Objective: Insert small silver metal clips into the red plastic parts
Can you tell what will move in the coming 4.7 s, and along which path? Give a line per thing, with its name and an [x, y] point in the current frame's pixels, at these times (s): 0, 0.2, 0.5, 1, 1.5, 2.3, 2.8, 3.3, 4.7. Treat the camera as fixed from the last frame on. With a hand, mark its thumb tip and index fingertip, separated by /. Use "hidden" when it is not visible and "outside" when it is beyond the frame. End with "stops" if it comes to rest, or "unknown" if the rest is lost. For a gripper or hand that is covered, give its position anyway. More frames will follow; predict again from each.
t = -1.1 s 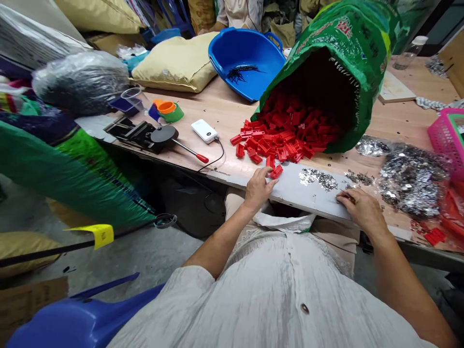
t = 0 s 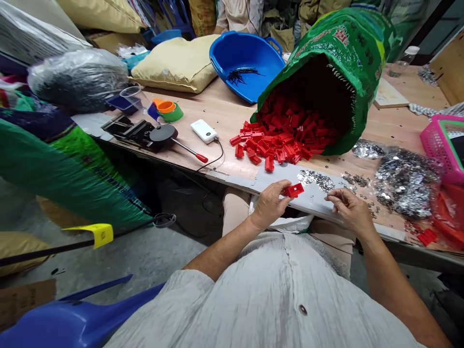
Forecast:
red plastic part: [294, 190] [298, 195] [298, 200] [295, 206] [295, 207] [298, 208] [297, 208] [297, 212] [288, 198]
small yellow-handled screwdriver: [344, 200] [334, 198] [324, 201] [322, 206] [319, 206] [318, 202] [316, 205] [314, 208] [339, 192]
small silver metal clip: [326, 198] [314, 194] [304, 198] [304, 201] [299, 202] hidden hidden hidden hidden
left hand: [290, 197]/[293, 186] [297, 201]/[297, 190] [295, 194]/[301, 188] [296, 196]/[297, 198] [298, 198]/[297, 199] [298, 195]/[300, 197] [293, 212]/[303, 204] [299, 220]/[301, 208] [290, 200]/[290, 188]
right hand: [330, 197]/[328, 197] [320, 198]/[317, 197] [311, 200]/[308, 198] [310, 203]/[304, 205] [307, 205]/[299, 204] [305, 204]/[310, 205] [303, 207]/[304, 201] [304, 214]/[302, 206] [333, 190]/[330, 190]

